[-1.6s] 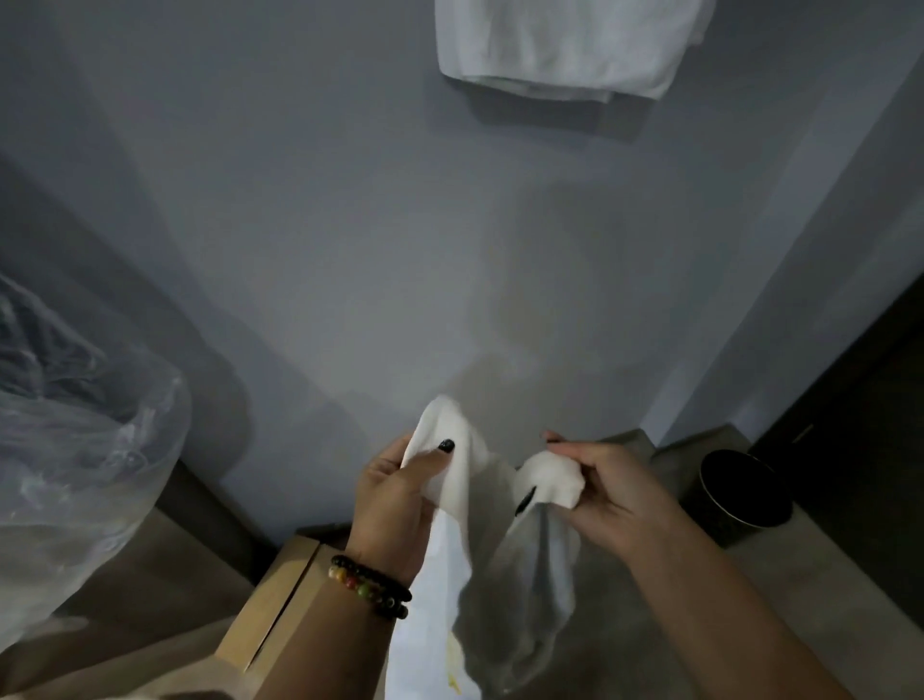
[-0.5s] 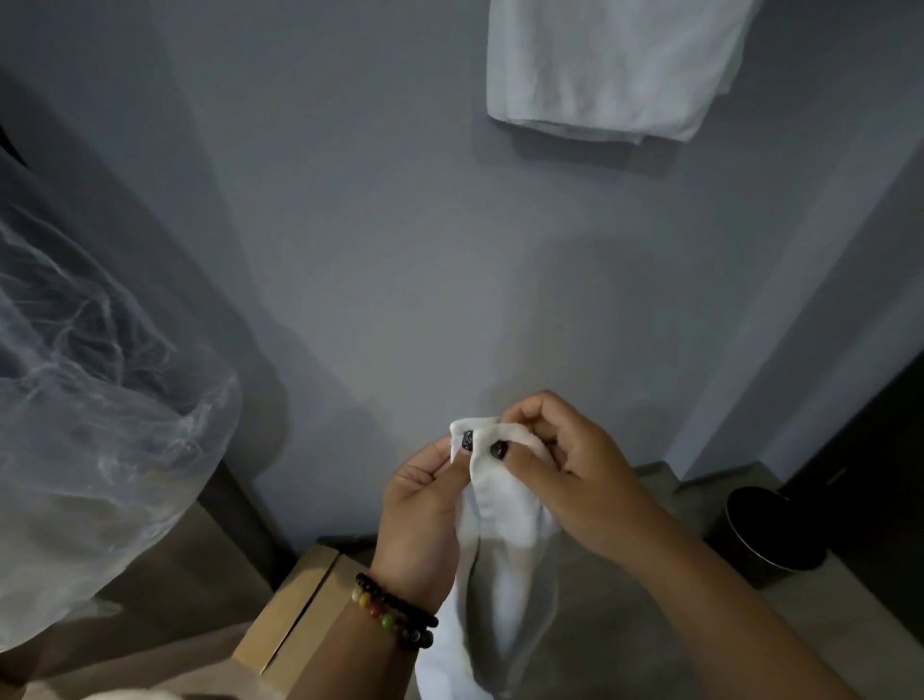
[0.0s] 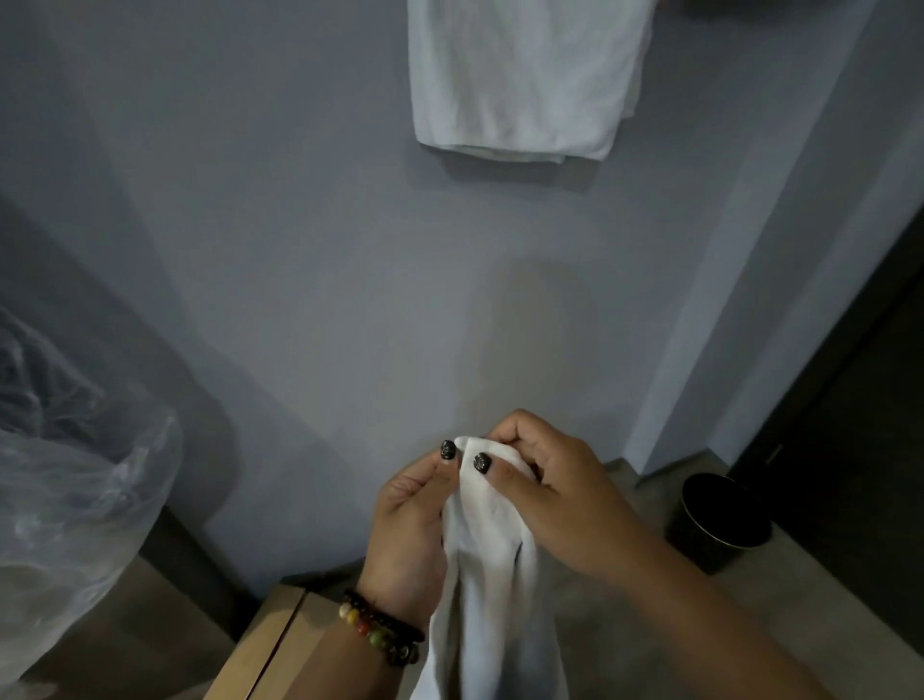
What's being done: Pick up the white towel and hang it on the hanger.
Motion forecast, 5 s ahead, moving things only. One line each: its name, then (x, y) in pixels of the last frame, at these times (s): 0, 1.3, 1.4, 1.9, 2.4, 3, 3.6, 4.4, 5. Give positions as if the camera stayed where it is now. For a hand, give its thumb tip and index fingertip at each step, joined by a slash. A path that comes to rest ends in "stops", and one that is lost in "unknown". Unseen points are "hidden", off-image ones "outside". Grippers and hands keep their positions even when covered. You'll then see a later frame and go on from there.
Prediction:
white towel: (488, 592) (429, 590) (433, 572) (442, 420) (408, 354) (340, 382) (271, 372) (370, 362) (470, 401)
left hand: (464, 449)/(495, 461) (421, 432)/(447, 443) (426, 413)/(455, 422) (343, 129)/(368, 135) outside outside/(265, 18) outside (57, 143)/(59, 160) (186, 325)/(229, 330)
right hand: (478, 456)/(488, 466) (428, 489)/(465, 493) (434, 474)/(460, 475) (470, 391)/(488, 400) (548, 436)/(562, 445) (394, 416)/(391, 384) (343, 398)/(359, 386) (561, 256)/(567, 251) (601, 212)/(601, 212)

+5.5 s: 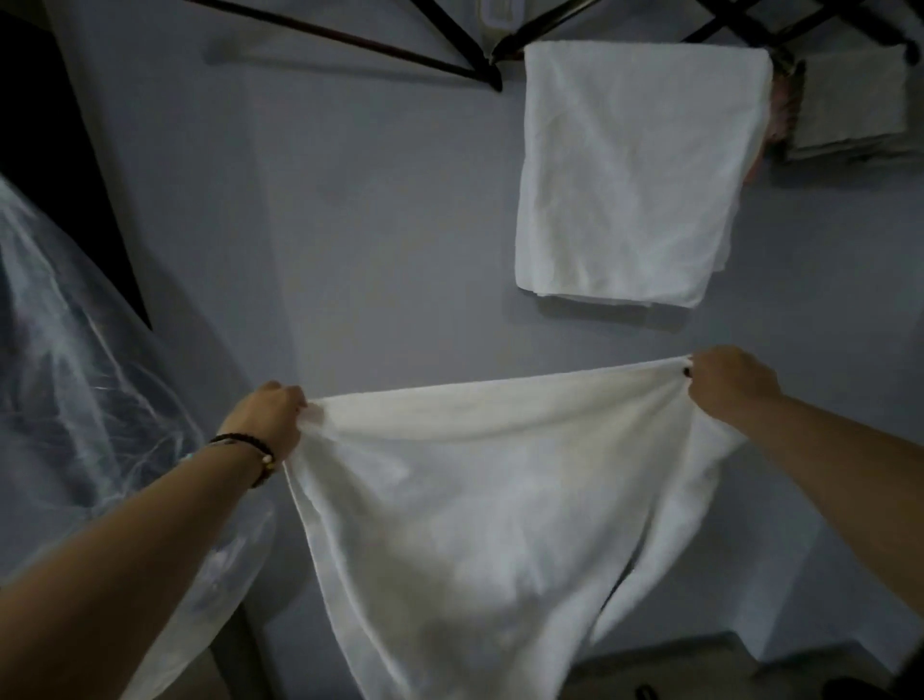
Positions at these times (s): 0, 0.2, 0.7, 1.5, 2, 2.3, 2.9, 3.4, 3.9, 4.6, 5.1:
white towel: (498, 520) (491, 572) (492, 560) (452, 574) (426, 597) (419, 586) (453, 534) (457, 505) (435, 469) (439, 534) (473, 585)
left hand: (277, 420)/(294, 402) (353, 426)/(373, 418) (276, 453)/(290, 447) (429, 395)/(403, 384) (388, 488)/(371, 482) (373, 587)/(366, 549) (436, 630)/(410, 602) (394, 675)/(369, 661) (328, 667)/(321, 658) (378, 432)/(373, 416) (438, 403)/(435, 412)
right hand: (702, 372)/(705, 365) (626, 377)/(628, 374) (636, 380)/(642, 376) (458, 455)/(470, 433) (414, 448)/(429, 442) (410, 434)/(430, 428) (440, 376)/(455, 374) (473, 331)/(495, 319) (456, 275)/(492, 280) (424, 348)/(458, 344) (458, 429)/(478, 421)

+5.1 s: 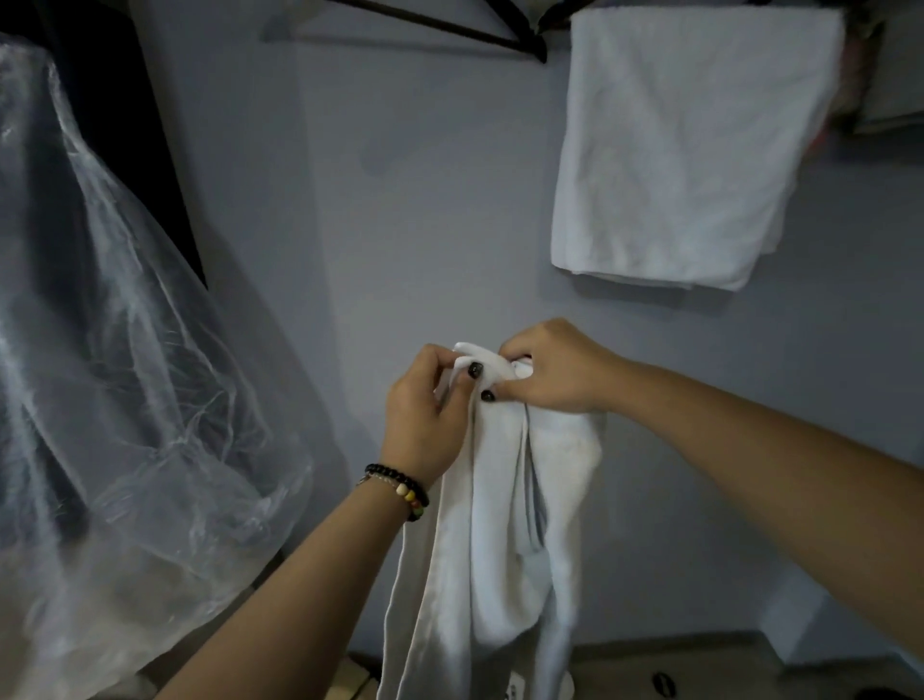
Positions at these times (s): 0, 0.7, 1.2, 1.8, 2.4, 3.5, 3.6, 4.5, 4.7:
white towel: (491, 534) (536, 652) (539, 675) (524, 633) (527, 614) (531, 553) (526, 547) (522, 549) (534, 551)
left hand: (466, 365)/(463, 373) (417, 434)/(414, 460) (457, 490)/(449, 520) (506, 460)/(498, 479) (513, 441)/(519, 457) (513, 405)/(513, 433) (500, 391)/(506, 408) (416, 397)/(420, 429) (408, 395)/(411, 433)
right hand: (484, 392)/(504, 386) (636, 487)/(653, 483) (645, 566)/(629, 561) (618, 544)/(627, 542) (549, 491)/(546, 488) (519, 592)/(556, 593) (520, 611)/(549, 616) (614, 435)/(644, 413) (613, 422)/(664, 410)

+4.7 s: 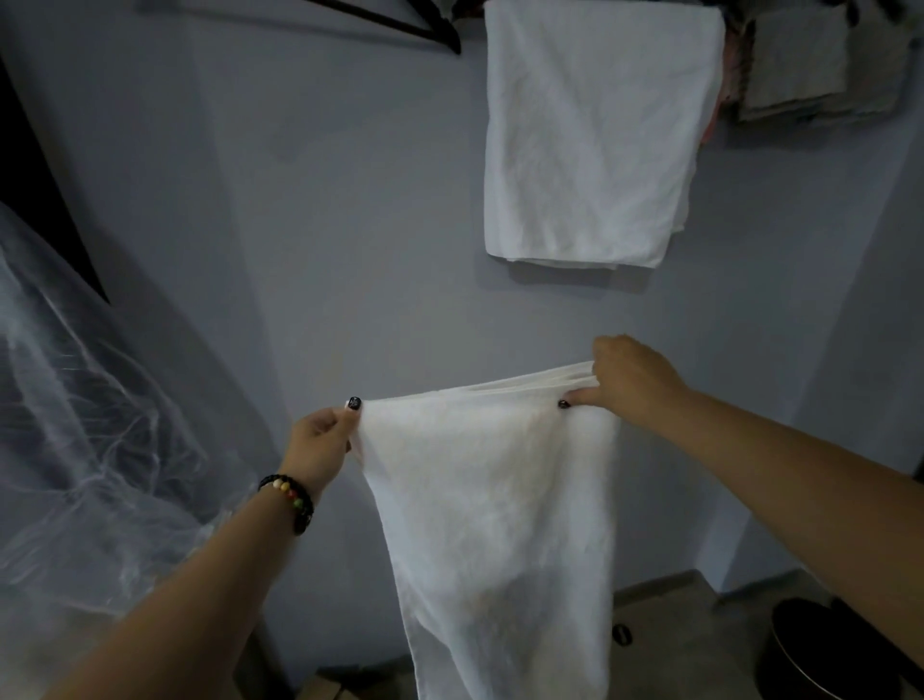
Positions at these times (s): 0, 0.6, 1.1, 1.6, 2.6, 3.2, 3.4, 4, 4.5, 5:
white towel: (498, 534) (503, 520) (434, 577) (408, 545) (475, 512) (504, 466) (523, 441) (529, 506) (453, 498) (527, 509)
left hand: (356, 397)/(363, 436) (432, 368)/(431, 402) (377, 412)/(373, 423) (359, 584)/(361, 590) (399, 568)/(407, 568) (469, 561)/(462, 559) (468, 578)/(453, 543) (375, 566)/(376, 560) (419, 493)/(382, 430) (497, 372)/(495, 384)
right hand: (560, 401)/(604, 384) (572, 397)/(586, 363) (438, 415)/(440, 405) (392, 405)/(377, 392) (479, 339)/(461, 316) (504, 277)/(493, 257) (528, 245)/(517, 222) (625, 284)/(623, 284) (394, 308)/(410, 309) (537, 401)/(555, 384)

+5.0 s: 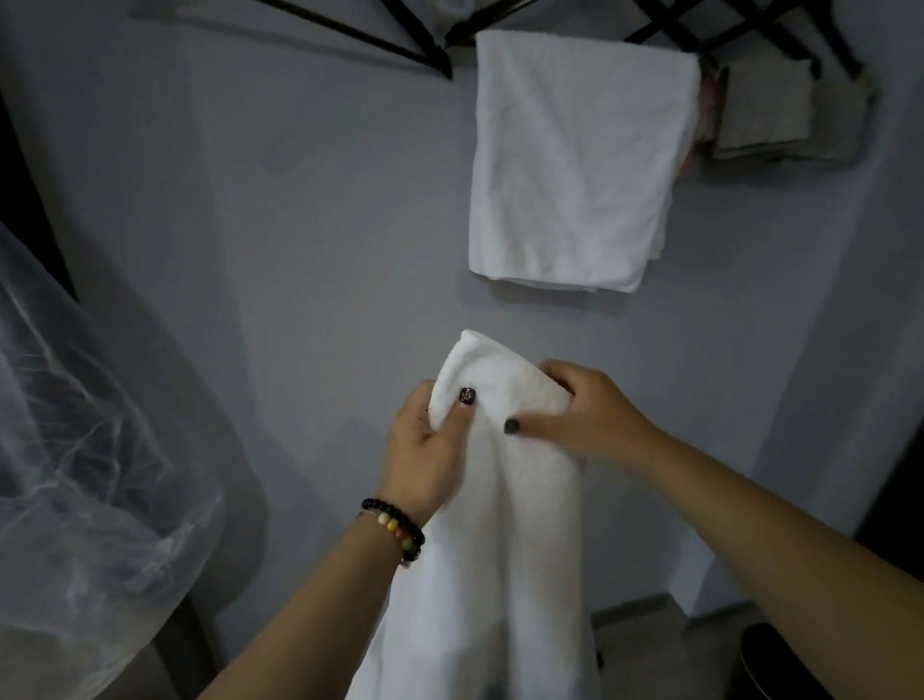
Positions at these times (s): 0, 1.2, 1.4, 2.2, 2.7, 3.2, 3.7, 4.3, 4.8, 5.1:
white towel: (494, 527) (496, 487) (449, 518) (287, 399) (163, 302) (111, 235) (117, 227) (154, 250) (293, 345) (411, 499)
dark wooden hanger: (375, 26) (375, 26) (375, 26) (375, 26) (375, 26) outside outside outside (402, 262) (449, 407)
left hand: (470, 388)/(468, 400) (353, 301)/(344, 365) (382, 285)/(366, 351) (183, 224)/(160, 282) (69, 125)/(64, 179) (43, 69)/(43, 123) (53, 77)/(47, 130) (107, 122)/(106, 185) (234, 229)/(230, 289) (309, 359)/(283, 429)
right hand: (507, 418)/(527, 402) (576, 287)/(606, 275) (555, 427)/(528, 416) (426, 309)/(421, 310) (288, 100)/(291, 98) outside outside (312, 19)/(338, 22) (425, 274)/(437, 216) (481, 417)/(468, 422)

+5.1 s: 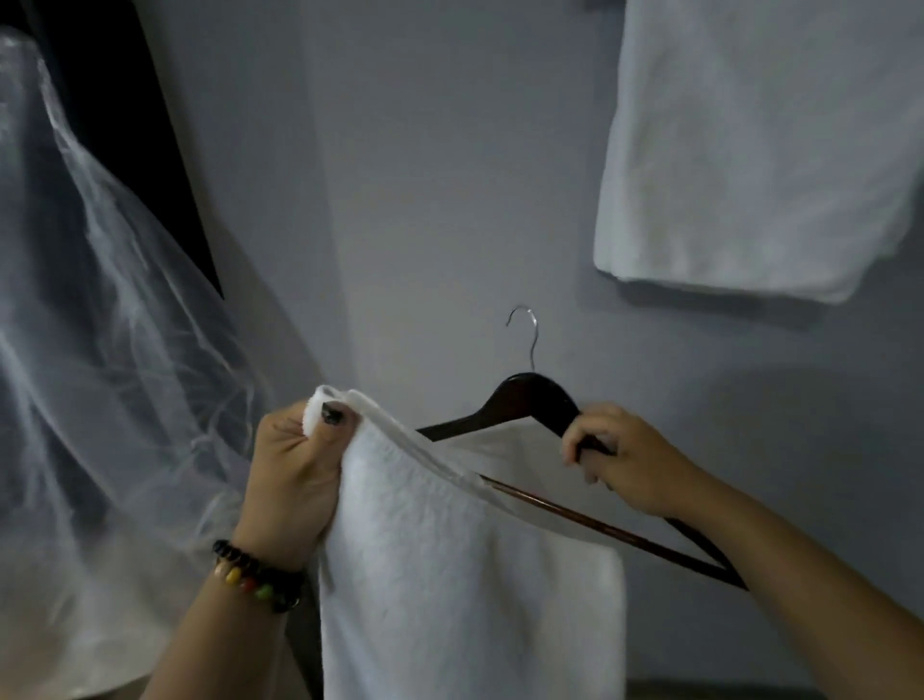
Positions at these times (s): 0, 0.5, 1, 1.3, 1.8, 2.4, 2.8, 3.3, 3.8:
white towel: (462, 592) outside hidden hidden hidden hidden hidden outside outside
dark wooden hanger: (541, 447) outside outside outside outside outside outside outside outside
left hand: (343, 396)/(333, 459) outside unknown
right hand: (585, 462)/(565, 470) outside unknown

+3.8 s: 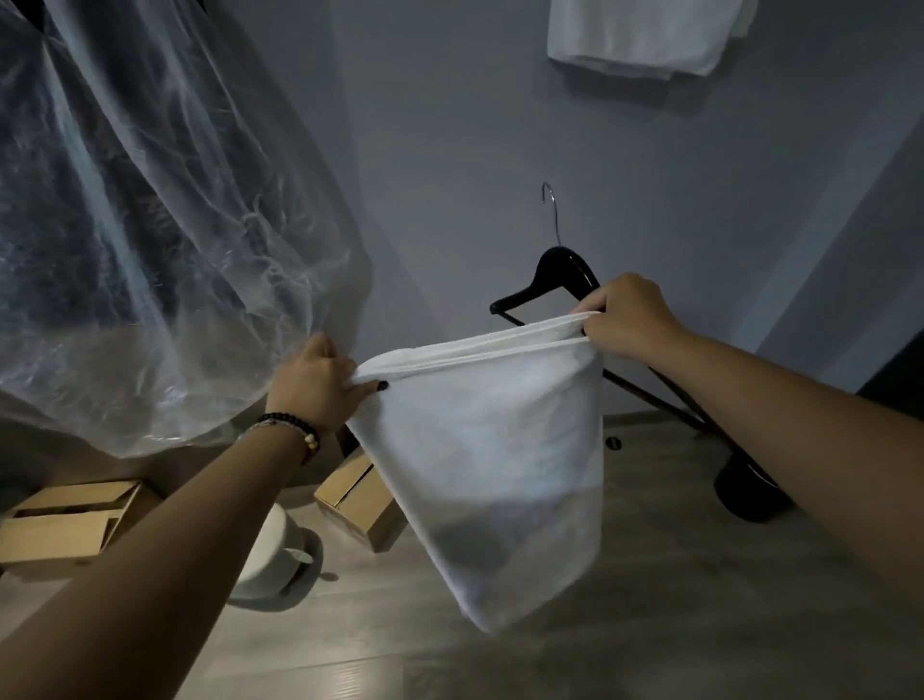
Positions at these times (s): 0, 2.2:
white towel: (491, 455) (539, 514)
dark wooden hanger: (585, 303) (505, 410)
left hand: (380, 382)/(347, 383) (484, 422)/(498, 412)
right hand: (601, 320)/(568, 317) (518, 456)/(500, 399)

